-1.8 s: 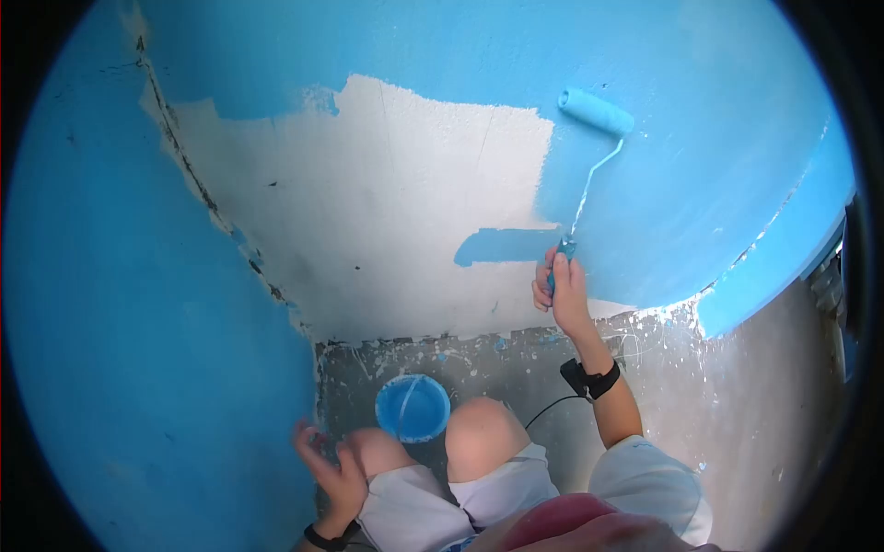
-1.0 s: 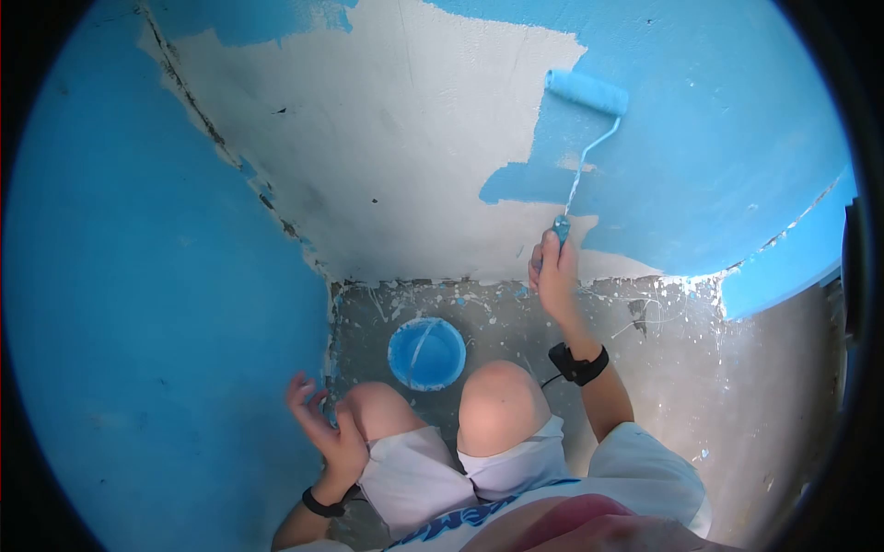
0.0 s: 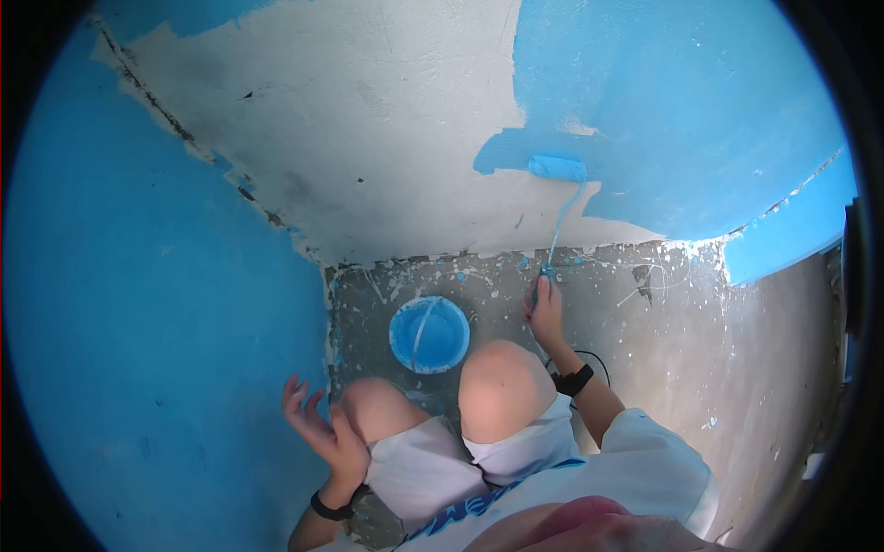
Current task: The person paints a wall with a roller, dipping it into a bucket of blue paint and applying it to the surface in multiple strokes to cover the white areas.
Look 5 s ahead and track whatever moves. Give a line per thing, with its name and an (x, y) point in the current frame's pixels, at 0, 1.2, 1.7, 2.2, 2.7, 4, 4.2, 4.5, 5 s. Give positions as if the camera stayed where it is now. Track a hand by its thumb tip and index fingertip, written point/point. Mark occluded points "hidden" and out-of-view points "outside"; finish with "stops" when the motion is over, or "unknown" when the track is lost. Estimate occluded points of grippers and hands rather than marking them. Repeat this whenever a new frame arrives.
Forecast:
blue paint roller: (559, 225) (563, 216) (596, 220) (650, 234) (633, 222) (615, 210) (643, 217) (600, 213) (465, 194)
left hand: (333, 408)/(305, 387) (331, 403)/(304, 384) (336, 396)/(311, 378) (339, 396)/(311, 379) (345, 394)/(318, 375) (345, 373)/(318, 354) (345, 370)/(318, 351) (344, 370)/(318, 351) (332, 403)/(301, 385)
right hand: (545, 273)/(535, 287) (548, 247)/(522, 259) (582, 268)/(570, 282) (677, 278)/(686, 270) (665, 260)/(675, 254) (651, 261)/(663, 263) (667, 264)/(679, 267) (635, 262)/(649, 264) (522, 243)/(540, 242)

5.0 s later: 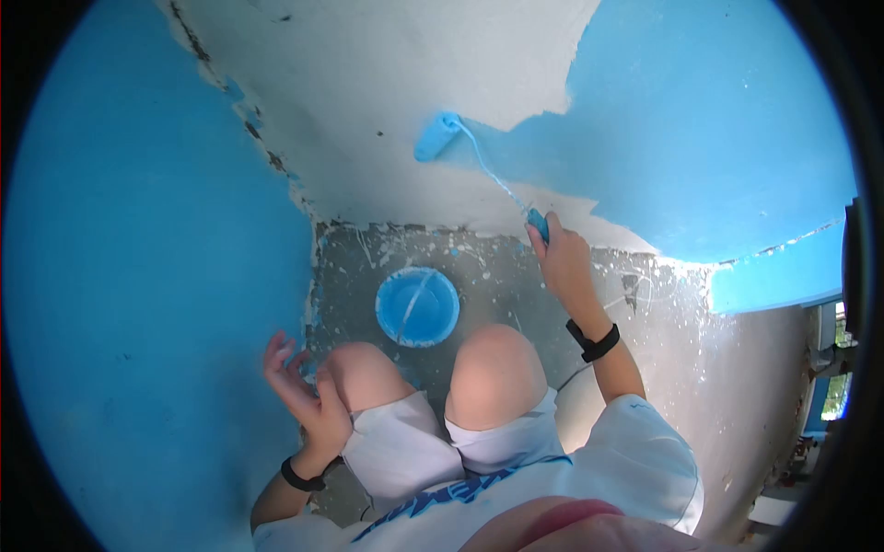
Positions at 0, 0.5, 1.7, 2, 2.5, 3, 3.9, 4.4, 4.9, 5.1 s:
blue paint roller: (486, 168) (560, 76) (550, 177) (614, 86) (551, 110) (505, 204) outside (480, 182) (487, 146) (528, 44)
left hand: (319, 370)/(287, 347) (325, 369)/(295, 342) (313, 374)/(290, 348) (312, 376)/(289, 349) (315, 380)/(291, 352) (313, 385)/(289, 358) (323, 386)/(297, 359) (322, 396)/(294, 370) (319, 400)/(290, 375) (317, 399)/(287, 374)
right hand: (536, 229)/(553, 231) (590, 196)/(591, 215) (529, 242)/(519, 256) (574, 163)/(552, 183) (515, 177)/(508, 205) (489, 263)/(487, 282) (473, 59)/(473, 102) (473, 243)/(474, 260) (463, 217)/(460, 239) (478, 128)/(474, 163)

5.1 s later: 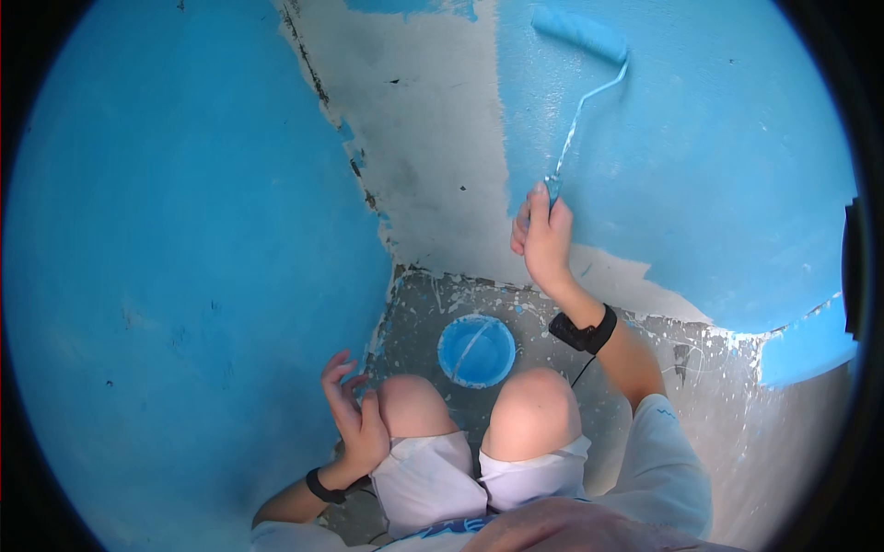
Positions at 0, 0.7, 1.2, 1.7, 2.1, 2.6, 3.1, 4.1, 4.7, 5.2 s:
blue paint roller: (576, 116) (564, 252) (758, 208) (741, 240) (676, 290) (699, 239) (637, 264) (519, 31) (509, 128) (553, 107)
left hand: (371, 394)/(351, 364) (371, 386)/(354, 352) (380, 360)/(360, 327) (384, 379)/(361, 355) (377, 401)/(361, 376) (379, 397)/(360, 374) (382, 399)/(363, 375) (386, 400)/(363, 374) (381, 401)/(357, 373) (382, 397)/(358, 369)
right hand: (539, 184)/(535, 213) (554, 307)/(553, 320) (730, 269)/(715, 289) (702, 274)/(702, 294) (645, 327)/(642, 343) (666, 296)/(663, 319) (612, 302)/(610, 320) (543, 132)/(542, 148) (528, 206)/(532, 220) (564, 208)/(563, 222)

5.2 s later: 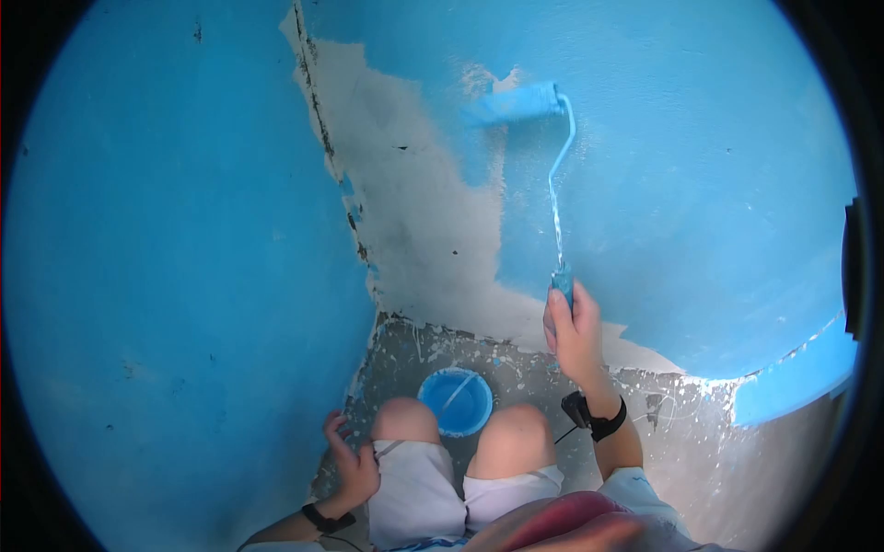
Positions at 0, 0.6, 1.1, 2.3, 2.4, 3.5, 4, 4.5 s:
blue paint roller: (552, 193) (543, 248) (578, 324) (560, 341) (574, 346) (549, 385) (521, 394) (529, 388)
left hand: (368, 444)/(346, 417) (365, 449)/(346, 424) (361, 469)/(336, 440) (369, 469)/(341, 441) (369, 469)/(341, 440) (357, 474)/(329, 446) stops
right hand: (552, 291)/(550, 302) (539, 318)/(537, 322) (578, 383)/(578, 393) (581, 381)/(589, 381) (592, 386)/(600, 386) (582, 424)/(591, 425) (548, 438)/(549, 442) (560, 424)/(560, 432)

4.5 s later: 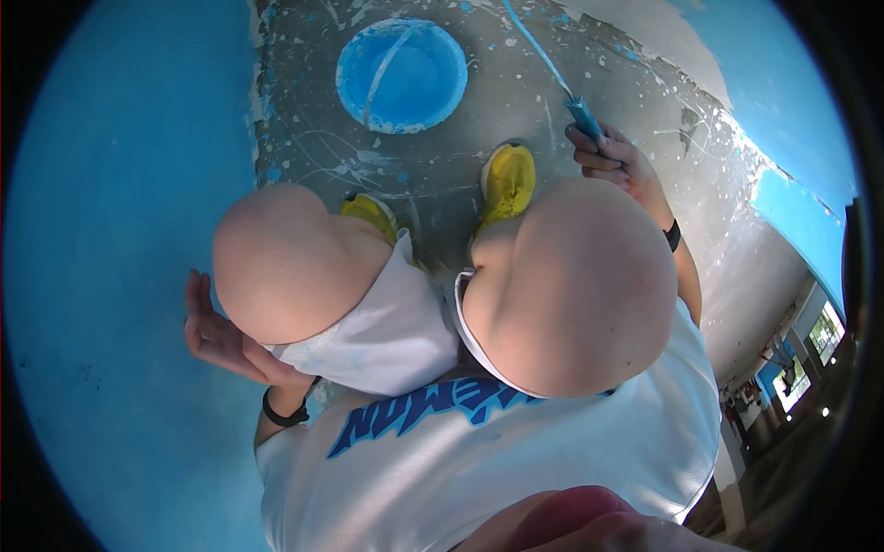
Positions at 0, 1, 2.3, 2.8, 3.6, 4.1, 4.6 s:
blue paint roller: (539, 50) (478, 77) (491, 105) (512, 80) hidden hidden hidden
left hand: (242, 332)/(188, 301) (253, 327)/(193, 312) (253, 320)/(190, 300) (250, 324)/(189, 308) (253, 320)/(193, 308) (254, 311)/(193, 295) (253, 300)/(196, 289)
right hand: (604, 135)/(600, 146) (551, 127)/(556, 135) (560, 154)/(568, 149) (553, 157)/(557, 151) unknown

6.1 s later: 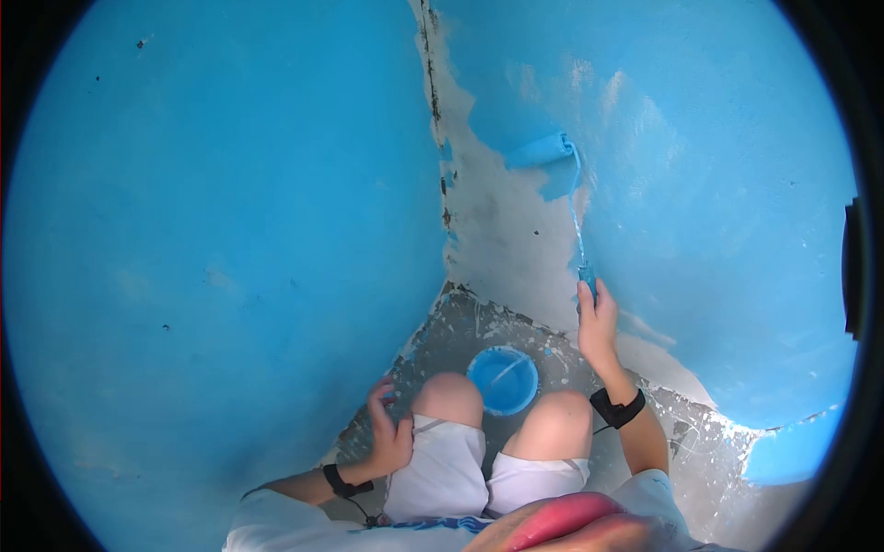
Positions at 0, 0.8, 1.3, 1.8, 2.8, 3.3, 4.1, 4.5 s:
blue paint roller: (573, 207) (559, 157) (494, 81) (519, 213) (543, 235) (630, 103) (624, 220) (595, 89)
right hand: (582, 279)/(582, 297) (562, 230)/(561, 243) (468, 165)/(465, 188) (513, 272)/(516, 284) (548, 292)/(551, 307) (623, 196)/(622, 226) (610, 290)/(607, 314) (589, 180)/(591, 208)

